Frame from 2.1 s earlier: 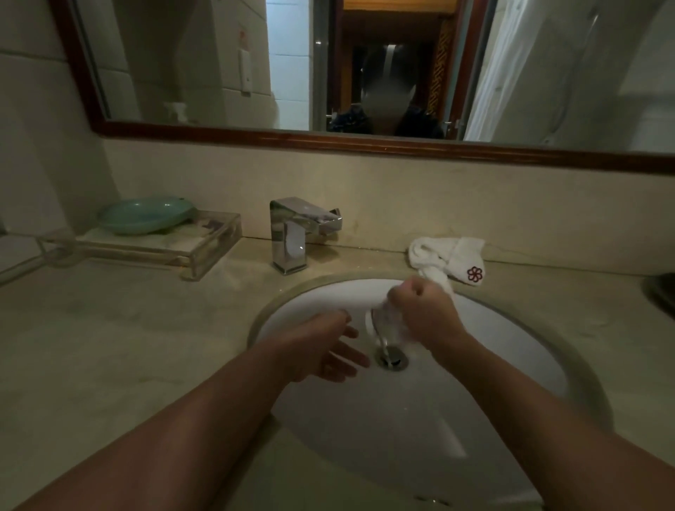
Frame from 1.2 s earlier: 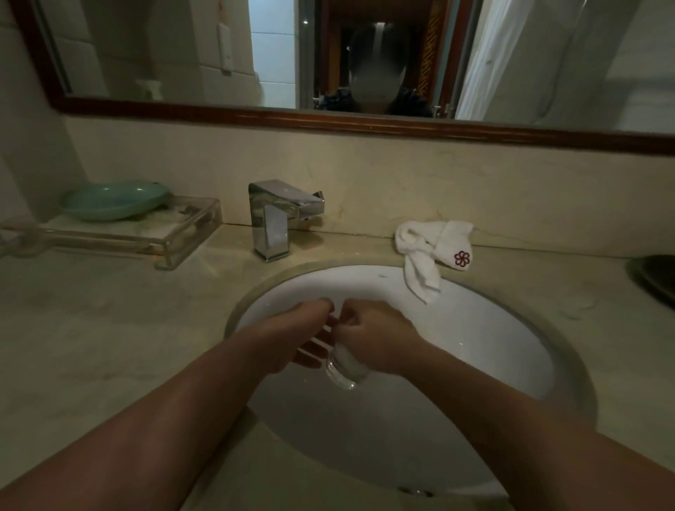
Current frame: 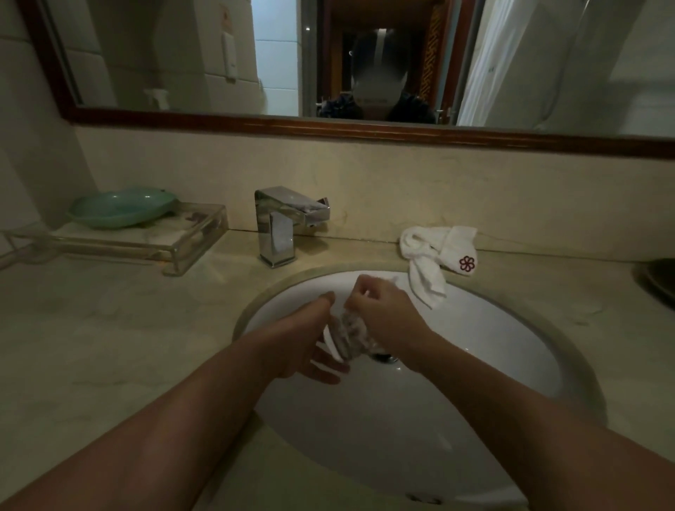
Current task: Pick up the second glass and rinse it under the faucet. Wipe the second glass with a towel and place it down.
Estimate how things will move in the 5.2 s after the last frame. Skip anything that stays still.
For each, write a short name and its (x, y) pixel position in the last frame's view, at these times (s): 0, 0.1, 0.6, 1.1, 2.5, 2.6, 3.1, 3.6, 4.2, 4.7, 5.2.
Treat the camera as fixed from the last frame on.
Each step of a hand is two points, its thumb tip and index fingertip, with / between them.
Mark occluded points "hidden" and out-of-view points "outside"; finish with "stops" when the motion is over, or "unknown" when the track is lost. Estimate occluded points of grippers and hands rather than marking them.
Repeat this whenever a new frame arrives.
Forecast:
clear drinking glass: (350, 335) (345, 349) (365, 322) (357, 304) (344, 304) (347, 304) (354, 306) (355, 304) (352, 300) (336, 285) (321, 276)
white towel with red flower logo: (436, 256) (436, 256) (436, 256) (436, 256) (436, 256) (436, 256) (441, 247) (460, 231) (438, 254) (404, 190) (378, 252)
left hand: (331, 296)/(347, 337) (333, 297)/(348, 338) (340, 289)/(356, 329) (345, 269)/(339, 287) (358, 346)/(343, 294) (360, 346)/(347, 293) (361, 348)/(356, 293) (363, 347)/(355, 292) (360, 341)/(352, 286) (344, 319)/(333, 275) (354, 297)/(336, 255)
right hand: (349, 299)/(348, 309) (351, 302)/(349, 314) (361, 294)/(354, 303) (371, 315)/(351, 325) (428, 279)/(427, 275) (431, 265)/(439, 266) (433, 252)/(430, 261) (486, 234)/(461, 228) (420, 242)/(423, 244) (430, 198)/(407, 178) (418, 253)/(418, 265)

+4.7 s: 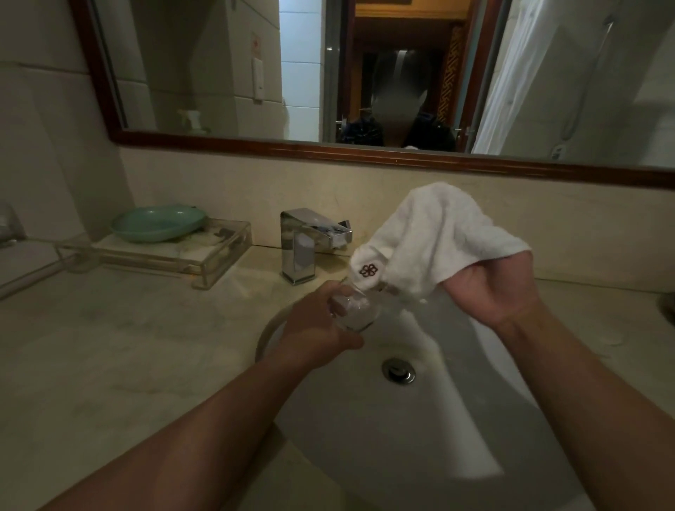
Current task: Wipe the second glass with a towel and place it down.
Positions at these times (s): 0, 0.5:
clear drinking glass: (355, 306) (341, 297)
white towel with red flower logo: (432, 240) (409, 285)
left hand: (362, 339)/(353, 296) (372, 318)/(356, 277)
right hand: (451, 231)/(428, 208) (437, 278)/(437, 291)

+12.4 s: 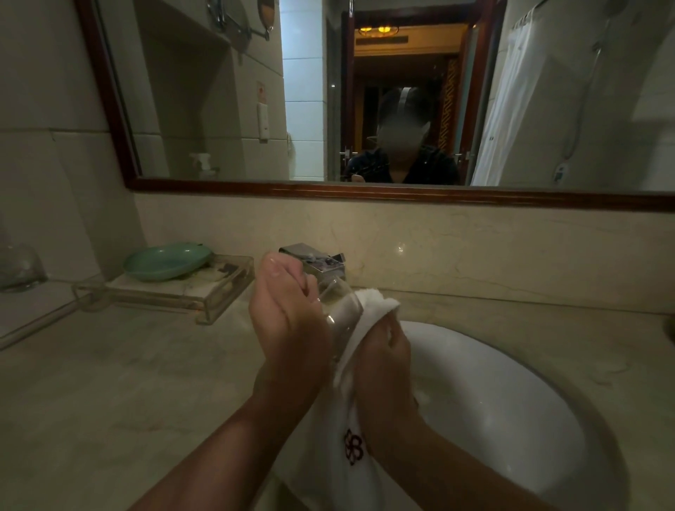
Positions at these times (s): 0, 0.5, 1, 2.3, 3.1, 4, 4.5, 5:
clear drinking glass: (337, 312) (335, 320) (299, 318) (18, 309) (42, 285) (56, 271) stops
white towel with red flower logo: (346, 390) (332, 410) (320, 428) (131, 349) (124, 339) (126, 339) (165, 318) (399, 374)
left hand: (275, 263)/(304, 286) (256, 252)/(277, 274) (215, 246)/(235, 265) outside outside (28, 304)/(43, 292) (141, 288)/(158, 263) (386, 292)/(404, 269)

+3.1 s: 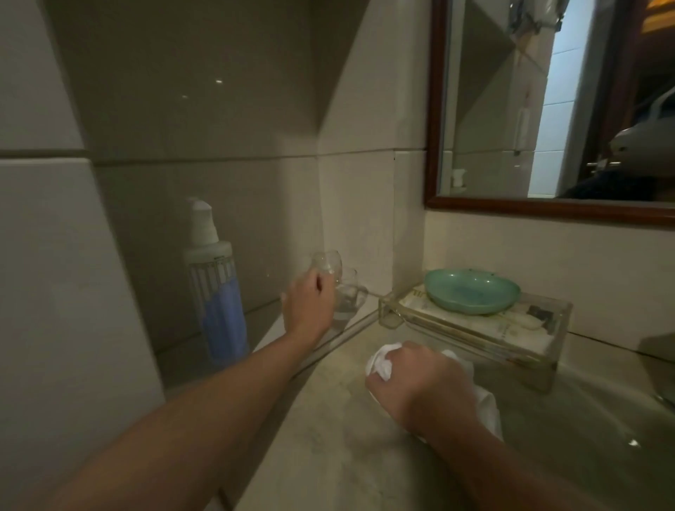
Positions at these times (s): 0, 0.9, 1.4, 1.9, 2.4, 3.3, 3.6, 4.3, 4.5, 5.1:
white towel with red flower logo: (454, 381) (455, 381) (603, 407) hidden hidden outside outside outside outside outside
left hand: (325, 277)/(325, 292) (355, 311)/(354, 298) (582, 355)/(569, 315) unknown
right hand: (375, 369)/(392, 371) (378, 365)/(391, 373) (614, 342)/(584, 339) unknown

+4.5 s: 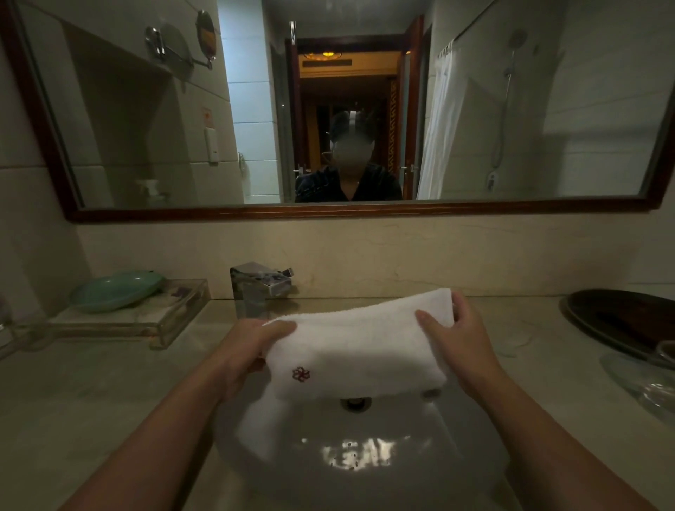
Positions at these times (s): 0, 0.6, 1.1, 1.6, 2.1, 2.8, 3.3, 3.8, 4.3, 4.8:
white towel with red flower logo: (359, 350) (336, 347) (348, 358) (355, 373) (363, 383) (354, 356) (355, 354) (357, 351) (363, 363) (364, 387)
left hand: (293, 324)/(296, 330) (331, 308)/(328, 321) (324, 331)/(340, 317) (338, 327)/(352, 339) (344, 329)/(364, 299) (338, 330)/(361, 297) unknown
right hand: (420, 309)/(432, 297) (336, 345)/(324, 324) (361, 320)/(355, 325) (376, 302)/(358, 334) (393, 302)/(348, 326) (336, 362)/(306, 366) unknown

